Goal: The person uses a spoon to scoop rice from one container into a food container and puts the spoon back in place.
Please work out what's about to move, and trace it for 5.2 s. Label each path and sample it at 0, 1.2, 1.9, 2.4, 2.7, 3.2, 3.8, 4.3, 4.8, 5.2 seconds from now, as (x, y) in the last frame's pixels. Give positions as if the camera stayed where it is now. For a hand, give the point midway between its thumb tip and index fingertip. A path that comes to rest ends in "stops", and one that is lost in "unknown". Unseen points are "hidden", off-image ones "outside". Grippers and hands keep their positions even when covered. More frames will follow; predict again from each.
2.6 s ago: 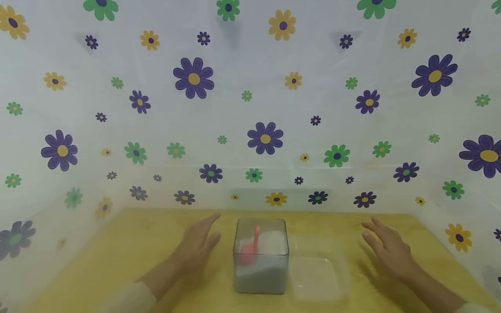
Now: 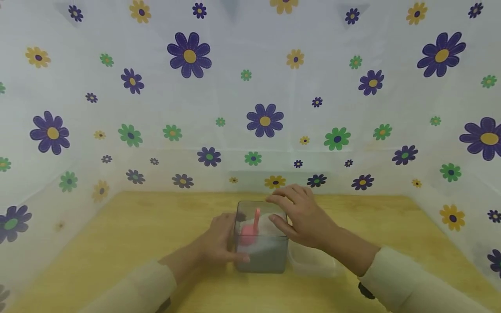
red plastic scoop: (250, 231) (250, 232) (248, 226) (257, 204) (269, 210) (272, 226) (266, 234) (272, 230) (274, 224) (272, 218)
right hand: (261, 205) (249, 218) (249, 207) (257, 188) (262, 186) (261, 205) (258, 221) (259, 213) (260, 204) (263, 200)

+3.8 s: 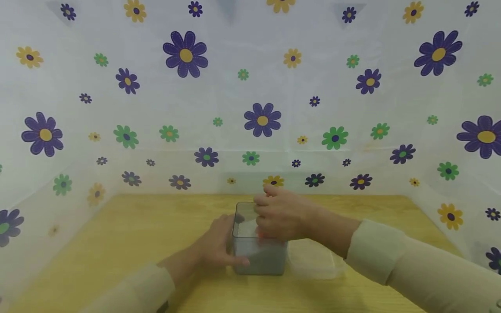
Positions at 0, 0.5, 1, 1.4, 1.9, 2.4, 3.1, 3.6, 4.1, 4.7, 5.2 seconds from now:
red plastic scoop: (265, 235) (271, 231) (272, 224) (270, 218) (272, 212) (299, 199) (319, 215) (321, 214) (303, 187) (277, 196) (274, 204)
right hand: (256, 222) (257, 214) (258, 205) (262, 201) (273, 198) (295, 189) (313, 201) (311, 196) (300, 171) (271, 177) (261, 186)

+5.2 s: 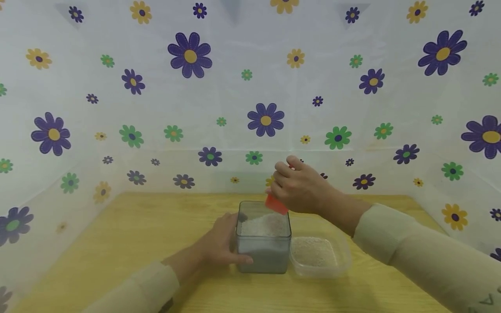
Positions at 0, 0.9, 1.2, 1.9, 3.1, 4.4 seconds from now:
red plastic scoop: (277, 203) (272, 214) (271, 216) (271, 219) (263, 214) (314, 211)
right hand: (264, 185) (263, 195) (263, 198) (270, 204) (269, 202) (316, 203)

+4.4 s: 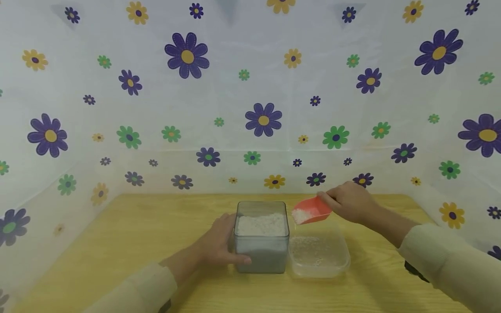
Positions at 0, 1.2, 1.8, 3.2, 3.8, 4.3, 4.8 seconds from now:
red plastic scoop: (312, 210) (321, 223) (293, 189) (270, 229) (267, 226) (266, 225) (271, 223)
right hand: (314, 202) (314, 209) (295, 180) (270, 217) (274, 222) (275, 223) (280, 219)

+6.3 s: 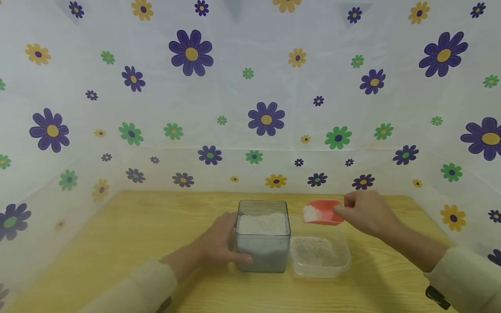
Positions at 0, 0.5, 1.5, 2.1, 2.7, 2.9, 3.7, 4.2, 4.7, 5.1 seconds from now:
red plastic scoop: (324, 212) (322, 240) (320, 208) (304, 201) (331, 230) (333, 227) (289, 209) (277, 215) (269, 215) (260, 219)
right hand: (334, 209) (323, 226) (323, 197) (310, 194) (328, 207) (324, 204) (289, 209) (278, 213) (268, 213) (259, 219)

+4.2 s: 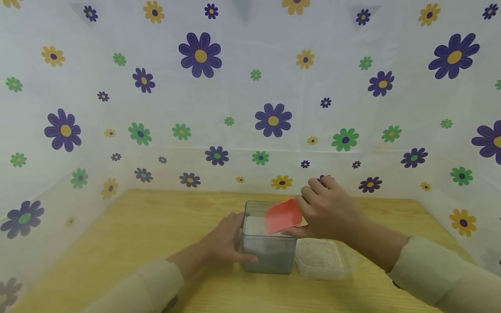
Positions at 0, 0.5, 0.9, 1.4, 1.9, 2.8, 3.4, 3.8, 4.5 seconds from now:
red plastic scoop: (284, 216) (276, 216) (267, 219) (264, 218) (265, 215) (267, 212) (283, 202) (312, 195) (351, 222)
right hand: (285, 214) (275, 214) (266, 219) (262, 224) (265, 221) (268, 217) (285, 210) (313, 206) (348, 229)

